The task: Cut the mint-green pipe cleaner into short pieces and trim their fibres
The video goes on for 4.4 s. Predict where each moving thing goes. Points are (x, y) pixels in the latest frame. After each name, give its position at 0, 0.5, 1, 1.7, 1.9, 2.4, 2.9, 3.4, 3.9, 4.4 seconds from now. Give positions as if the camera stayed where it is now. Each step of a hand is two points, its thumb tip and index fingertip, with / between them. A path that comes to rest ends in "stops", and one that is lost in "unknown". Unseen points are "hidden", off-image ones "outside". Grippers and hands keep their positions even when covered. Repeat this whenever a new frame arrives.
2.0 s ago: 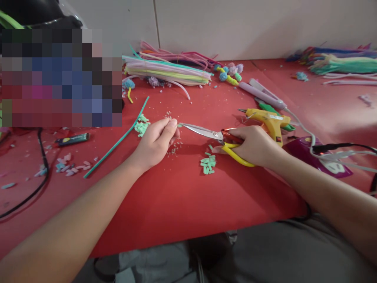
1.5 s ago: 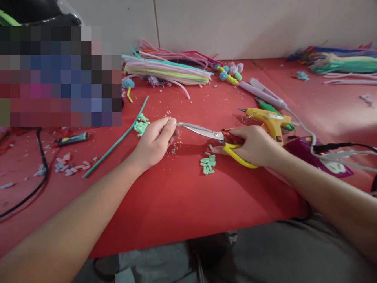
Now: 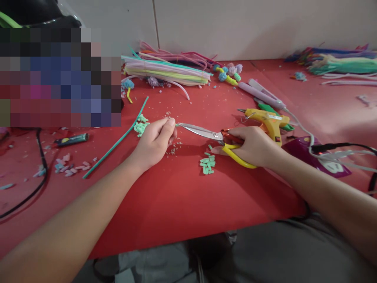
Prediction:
left hand: (176, 119)/(173, 138) (175, 119)/(172, 138) (175, 119)/(170, 140) (174, 118)/(164, 138) (174, 119)/(165, 139) (174, 119)/(167, 140) (174, 118)/(172, 137) stops

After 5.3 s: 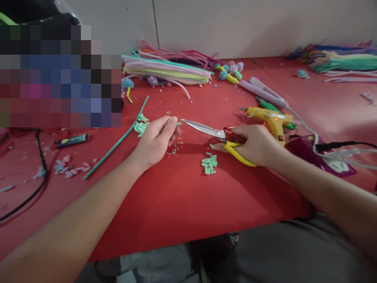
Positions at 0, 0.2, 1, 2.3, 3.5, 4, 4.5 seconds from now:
short mint-green pipe cleaner piece: (178, 123) (179, 123) (179, 123) (176, 124) (163, 115) (153, 134) (153, 134)
left hand: (179, 117)/(177, 135) (178, 117)/(177, 135) (178, 117)/(178, 135) (174, 116)/(170, 137) (161, 108)/(159, 130) (157, 118)/(152, 125) (200, 164)/(202, 165)

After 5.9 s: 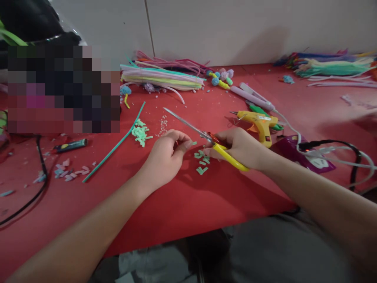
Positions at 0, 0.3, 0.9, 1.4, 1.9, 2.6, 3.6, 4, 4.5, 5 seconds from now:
yellow-handled scissors: (209, 139) (214, 132) (215, 123) (213, 126) (218, 132) (216, 137) stops
short mint-green pipe cleaner piece: (194, 143) (198, 148) (198, 147) (199, 148) (176, 130) (174, 126) stops
left hand: (189, 142)/(188, 147) (195, 147)/(194, 152) (196, 148)/(195, 151) (195, 149)/(196, 153) (172, 131)/(172, 137) (172, 126)/(170, 132) stops
right hand: (201, 155)/(218, 154) (198, 151)/(215, 157) (198, 146)/(217, 155) (196, 149)/(212, 157) (205, 149)/(233, 144) stops

